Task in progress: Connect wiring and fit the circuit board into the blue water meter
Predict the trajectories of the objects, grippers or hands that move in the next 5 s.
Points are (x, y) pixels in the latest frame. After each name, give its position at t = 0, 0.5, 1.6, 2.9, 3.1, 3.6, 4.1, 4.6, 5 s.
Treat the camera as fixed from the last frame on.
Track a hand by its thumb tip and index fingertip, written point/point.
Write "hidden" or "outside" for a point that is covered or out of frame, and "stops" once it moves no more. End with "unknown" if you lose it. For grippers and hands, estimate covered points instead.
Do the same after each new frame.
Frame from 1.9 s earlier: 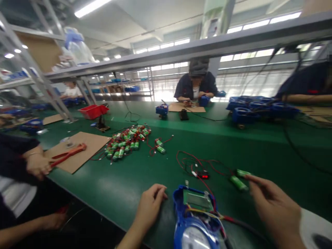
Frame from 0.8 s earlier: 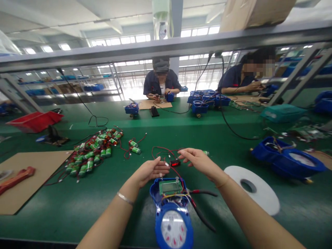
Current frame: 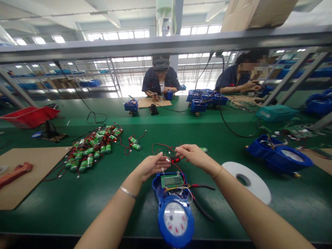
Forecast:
right hand: (175, 148)/(176, 154) (177, 148)/(176, 153) (177, 150)/(177, 153) (184, 148)/(182, 152) (185, 147)/(183, 151) stops

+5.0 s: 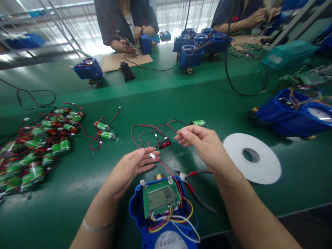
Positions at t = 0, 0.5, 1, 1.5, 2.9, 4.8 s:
left hand: (147, 148)/(155, 150) (147, 148)/(156, 149) (152, 145)/(156, 153) (133, 143)/(153, 148) unknown
right hand: (180, 130)/(177, 135) (173, 133)/(172, 138) (147, 155)/(157, 168) (163, 155)/(164, 161) unknown

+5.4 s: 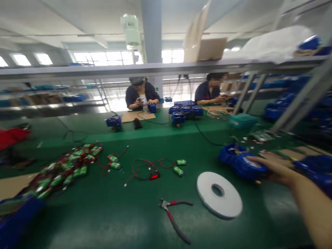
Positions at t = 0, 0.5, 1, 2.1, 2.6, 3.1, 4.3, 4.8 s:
blue water meter: hidden hidden (140, 218) (125, 222) (145, 208) (140, 221) (139, 224) (137, 227)
white tape roll: (219, 193) (219, 193) (219, 193) hidden (26, 238) outside hidden hidden

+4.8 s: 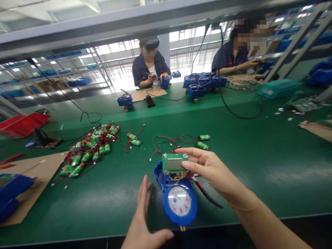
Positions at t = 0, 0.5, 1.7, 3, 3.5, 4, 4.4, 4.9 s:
green circuit board with LCD: (175, 163) (172, 172) (172, 175) (170, 173) (182, 194) (183, 202) (183, 201) (182, 192)
left hand: (171, 227)/(146, 179) (172, 185)/(156, 155) (168, 183)/(159, 166) (166, 182)/(156, 171) (168, 195)/(168, 198) (169, 200)/(170, 210) (169, 198)/(170, 207) (170, 196)/(167, 187)
right hand: (180, 164)/(174, 152) (179, 173)/(171, 159) (182, 173)/(172, 158) (183, 193)/(178, 169) (193, 189)/(191, 195) (192, 194)/(193, 204) (191, 194)/(193, 203) (190, 186)/(188, 179)

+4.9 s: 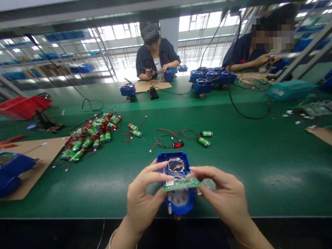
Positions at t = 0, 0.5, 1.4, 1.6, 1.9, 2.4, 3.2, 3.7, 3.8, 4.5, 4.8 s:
green circuit board with LCD: (182, 184) (177, 162) (175, 162) (176, 162) (176, 163) (177, 161) stops
left hand: (169, 186)/(167, 177) (171, 167)/(169, 147) (170, 162)/(168, 157) (171, 163)/(167, 157) (174, 162)/(163, 141) (148, 143)/(144, 142) (170, 140)/(168, 139) (169, 139)/(167, 139) (169, 139)/(167, 139) (170, 142)/(168, 141) (169, 143)/(168, 142)
right hand: (191, 178)/(190, 171) (189, 170)/(185, 155) (191, 178)/(184, 173) (211, 181)/(213, 186) (214, 157)/(216, 154) (181, 146)/(179, 140) (171, 146)/(184, 144) (166, 147)/(181, 143) (166, 146)/(181, 142) stops

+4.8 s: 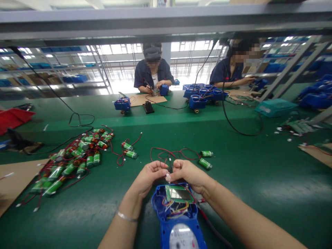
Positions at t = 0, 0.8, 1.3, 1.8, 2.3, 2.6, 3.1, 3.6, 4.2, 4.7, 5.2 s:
blue water meter: (178, 221) (175, 225) (167, 224) (164, 227) stops
green circuit board with LCD: (179, 194) (177, 194) (172, 194) stops
left hand: (169, 171)/(166, 167) (152, 186)/(158, 182) (154, 193)/(159, 196) (155, 194)/(158, 193) unknown
right hand: (166, 180)/(179, 168) (189, 188)/(181, 183) (187, 190)/(175, 189) (186, 190)/(177, 193) (185, 189)/(177, 194) stops

